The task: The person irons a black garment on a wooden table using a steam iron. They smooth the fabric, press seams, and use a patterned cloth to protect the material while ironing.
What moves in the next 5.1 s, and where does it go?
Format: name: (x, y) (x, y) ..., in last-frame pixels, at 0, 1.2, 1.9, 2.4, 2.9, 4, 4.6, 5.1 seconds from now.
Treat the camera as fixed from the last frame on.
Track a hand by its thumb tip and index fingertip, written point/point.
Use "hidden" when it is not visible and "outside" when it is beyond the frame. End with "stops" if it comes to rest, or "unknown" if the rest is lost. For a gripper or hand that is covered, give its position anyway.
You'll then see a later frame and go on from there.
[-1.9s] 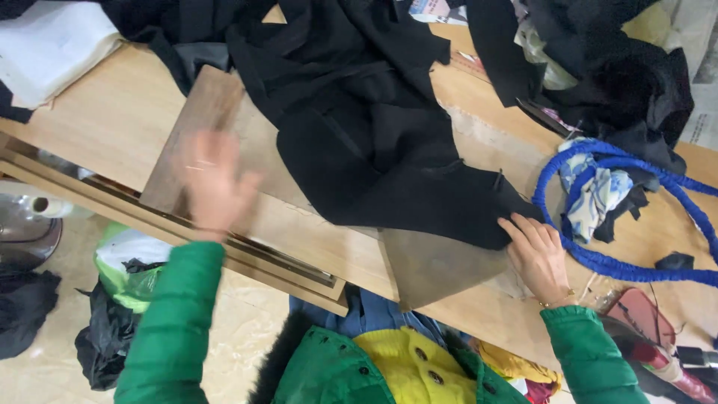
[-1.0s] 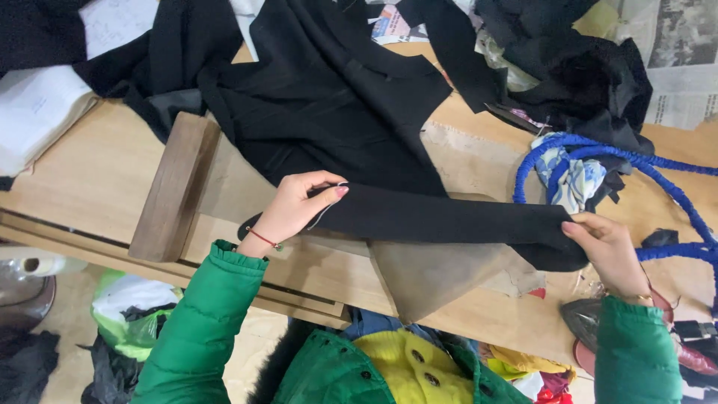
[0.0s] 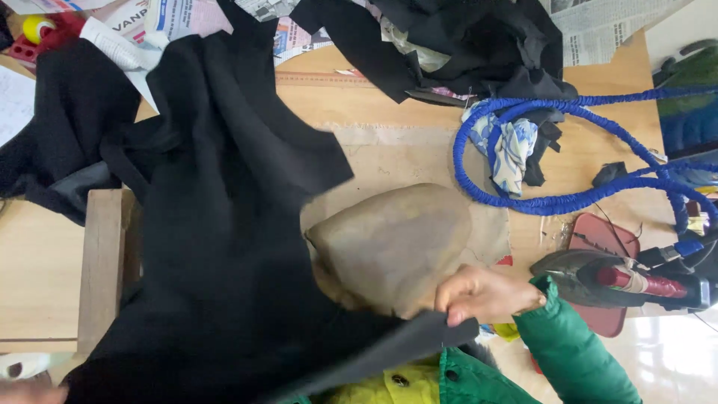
black garment: (230, 241) (264, 205) (255, 203) stops
blue and white floral cloth: (503, 147) (503, 147) (503, 147) (503, 147) (530, 147) (507, 180) (464, 195) (462, 186)
left hand: (97, 366)/(113, 352) (393, 266)/(397, 228) (397, 246)/(395, 211) (440, 283)/(450, 242) (428, 265)/(435, 228) (432, 163)/(436, 158) (475, 178)/(469, 135) (470, 143)/(475, 149)
right hand: (447, 314)/(439, 309) (445, 270)/(445, 242) (448, 268)/(456, 238) (513, 190)/(530, 173) (554, 155)/(555, 151) (543, 204)/(560, 149) (509, 164)/(522, 168) (491, 173)/(505, 164)

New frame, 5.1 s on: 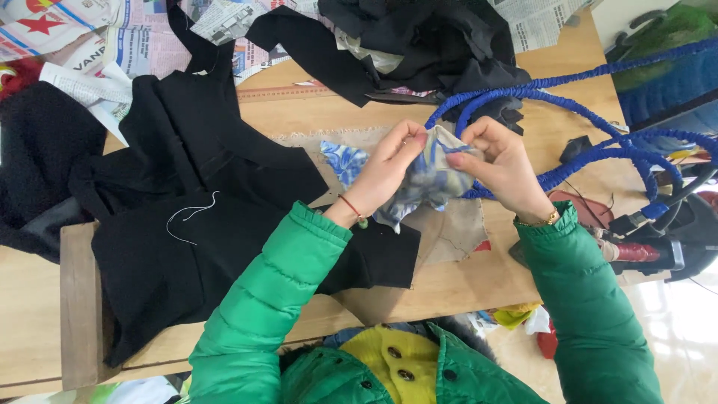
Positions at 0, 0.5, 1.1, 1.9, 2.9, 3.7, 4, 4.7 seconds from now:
blue and white floral cloth: (421, 177) (430, 180) (395, 209) (417, 162) (404, 163) (406, 161) (406, 184) (363, 206)
steam iron with red handle and blue hose: (615, 250) (615, 250) (615, 250) (615, 250) (615, 250) (615, 250) (615, 250) (586, 250)
left hand: (421, 135)/(428, 140) (373, 128)/(380, 117) (329, 216)/(344, 199) (335, 168)/(336, 156) (419, 274)/(427, 237) (403, 200)/(410, 175) (404, 185)/(411, 183) (426, 277)/(431, 232)
right hand: (445, 161)/(458, 150) (474, 153)/(477, 129) (460, 281)/(450, 269) (434, 212)/(442, 212) (446, 230)/(458, 203) (450, 144)/(457, 137) (467, 238)/(467, 229) (590, 256)/(600, 231)

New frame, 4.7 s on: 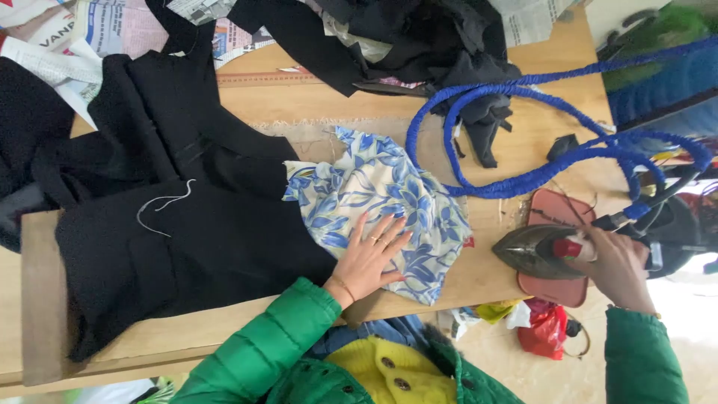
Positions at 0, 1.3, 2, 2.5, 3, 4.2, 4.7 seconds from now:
wooden clapper block: (44, 297) (44, 297) (44, 297) (44, 297) (44, 297) (129, 231) (387, 229)
steam iron with red handle and blue hose: (567, 251) (374, 215) (399, 239) (394, 234) (390, 231) (457, 246) (528, 267)
left hand: (407, 276)/(412, 231) (357, 291)/(348, 267) (352, 292)/(345, 273) (349, 290)/(340, 272) (114, 270)/(73, 266) (155, 250)/(104, 208) (396, 256)/(437, 232)
right hand: (571, 258)/(581, 233) (363, 201)/(382, 180) (398, 232)/(412, 209) (391, 222)/(406, 201) (386, 217)/(404, 191) (465, 263)/(468, 228) (519, 272)/(529, 246)

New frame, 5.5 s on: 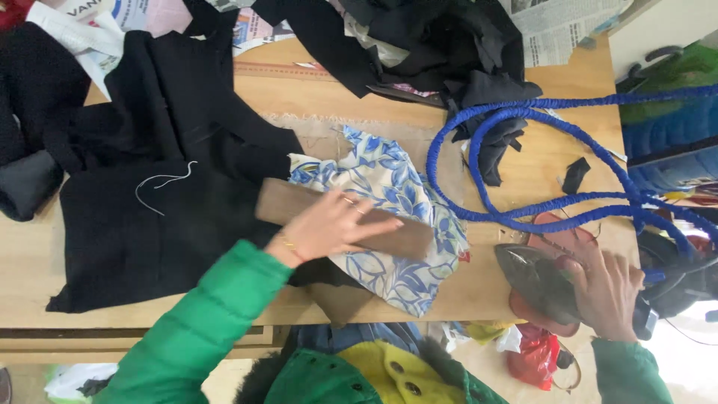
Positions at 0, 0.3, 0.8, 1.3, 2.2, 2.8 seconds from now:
black garment: (202, 193) (202, 193) (202, 193) (202, 193) (206, 197) (188, 197)
wooden clapper block: (343, 220) (133, 206) outside outside outside outside
blue and white floral cloth: (384, 202) (384, 202) (390, 184) (415, 134) stops
left hand: (357, 254)/(400, 220) (188, 214)/(175, 167) (35, 234)/outside (30, 223)/outside (185, 187)/(184, 186) (187, 204)/(193, 198)
right hand: (569, 260)/(573, 251) (384, 276)/(386, 256) (425, 171)/(419, 171) (384, 185)/(377, 175) (406, 218)/(408, 208) (412, 197)/(414, 198)

